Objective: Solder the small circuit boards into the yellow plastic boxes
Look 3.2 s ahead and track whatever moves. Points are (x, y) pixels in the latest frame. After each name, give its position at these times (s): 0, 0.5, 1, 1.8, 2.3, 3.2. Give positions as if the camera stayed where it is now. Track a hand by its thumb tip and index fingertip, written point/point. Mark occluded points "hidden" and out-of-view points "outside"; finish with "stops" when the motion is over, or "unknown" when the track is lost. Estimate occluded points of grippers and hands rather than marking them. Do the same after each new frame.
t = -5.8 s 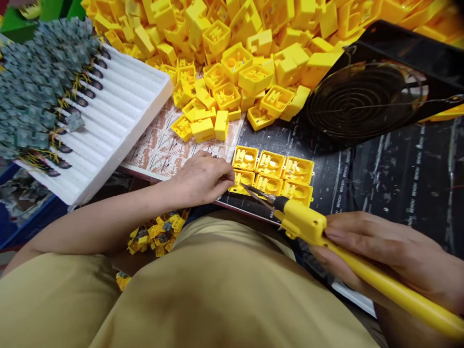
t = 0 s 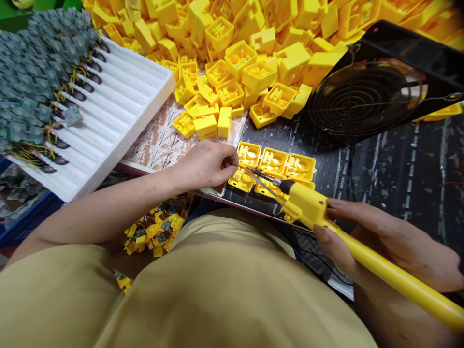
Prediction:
yellow soldering gun: (330, 228) (322, 239) (329, 236) (342, 232) (320, 223) (316, 222)
right hand: (312, 217)/(321, 203) (309, 234)/(318, 240) unknown

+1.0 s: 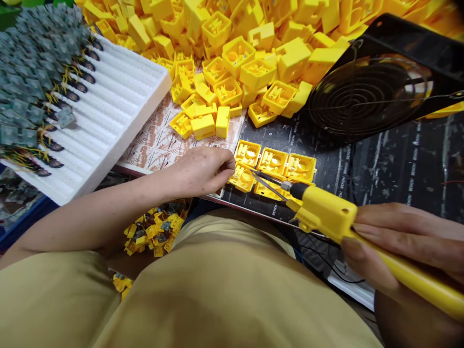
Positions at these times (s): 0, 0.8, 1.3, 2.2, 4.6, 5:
yellow soldering gun: (330, 241) (343, 236) (321, 227) (317, 226) hidden (255, 131)
left hand: (228, 172)/(227, 175) (228, 169)/(227, 172) (233, 164)/(231, 164) (231, 166)/(228, 168) (228, 173)/(227, 179) (229, 172)/(238, 175)

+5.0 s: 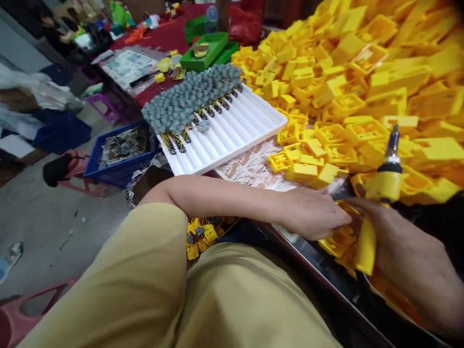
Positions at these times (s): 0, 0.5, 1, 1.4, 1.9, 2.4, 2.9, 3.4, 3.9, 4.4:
yellow soldering gun: (378, 201) (415, 228) outside outside outside outside outside outside outside outside
small green circuit board: (203, 126) (238, 147) (308, 188) (430, 262) hidden hidden hidden hidden hidden hidden
left hand: (323, 223)/(326, 230) (196, 107)/(197, 117) (363, 207)/(367, 218) (454, 251)/(454, 244) (328, 204)/(327, 204) (326, 213)/(321, 213) (333, 206)/(324, 205) (332, 206)/(323, 207) (329, 214)/(323, 214) (321, 213)/(318, 216)

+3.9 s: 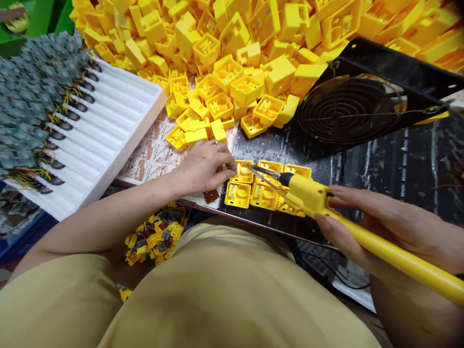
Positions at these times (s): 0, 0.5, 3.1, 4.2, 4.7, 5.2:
yellow soldering gun: (337, 218) (323, 219) (329, 192) (363, 233) (361, 233) (359, 234)
left hand: (232, 170)/(231, 172) (225, 174)/(226, 176) (43, 125)/(56, 122) (222, 189)/(223, 190) (230, 167)/(236, 171) (241, 174)/(236, 176)
right hand: (314, 212)/(325, 189) (307, 220)/(312, 218) (284, 201)/(286, 185) (327, 255)/(316, 220) unknown

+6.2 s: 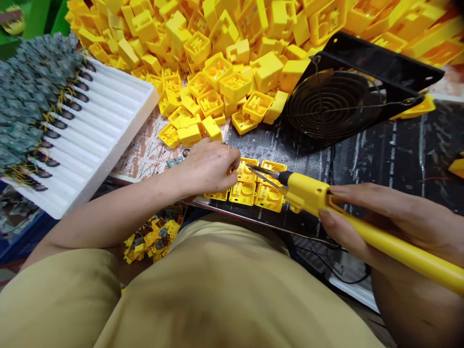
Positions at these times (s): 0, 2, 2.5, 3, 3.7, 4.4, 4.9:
yellow soldering gun: (339, 215) hidden (299, 192) (316, 211) (256, 177) (263, 176) (261, 177)
yellow plastic box: (221, 168) (221, 168) (221, 168) (221, 164) (220, 159) (223, 155) (223, 155)
yellow plastic box: (243, 192) (243, 192) (243, 192) (243, 192) (237, 178) (233, 175) (237, 182)
small green circuit board: hidden (217, 177) (217, 177) hidden hidden (227, 154) (232, 164)
left hand: (232, 172)/(229, 168) (184, 135)/(189, 135) (183, 153)/(186, 154) (220, 184)/(224, 185) (217, 183)/(217, 184) (209, 162)/(215, 162) (220, 174)/(220, 177)

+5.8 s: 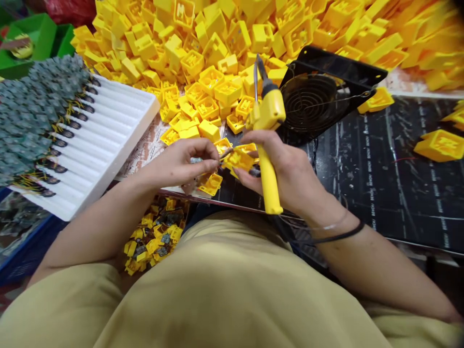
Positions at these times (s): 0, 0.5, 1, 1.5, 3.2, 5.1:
yellow soldering gun: (265, 135) (285, 175) (342, 233) (317, 229) (343, 222) (354, 207)
yellow plastic box: (239, 160) (244, 186) stops
left hand: (220, 164)/(215, 166) (227, 177)/(228, 180) (233, 178)/(231, 180) (234, 177)/(231, 179) (234, 178)/(232, 185) (231, 181)/(224, 187)
right hand: (237, 169)/(242, 144) (253, 195)/(255, 180) (330, 230)/(341, 195) (304, 226)/(307, 227) (325, 219)/(339, 197) (332, 221)/(344, 183)

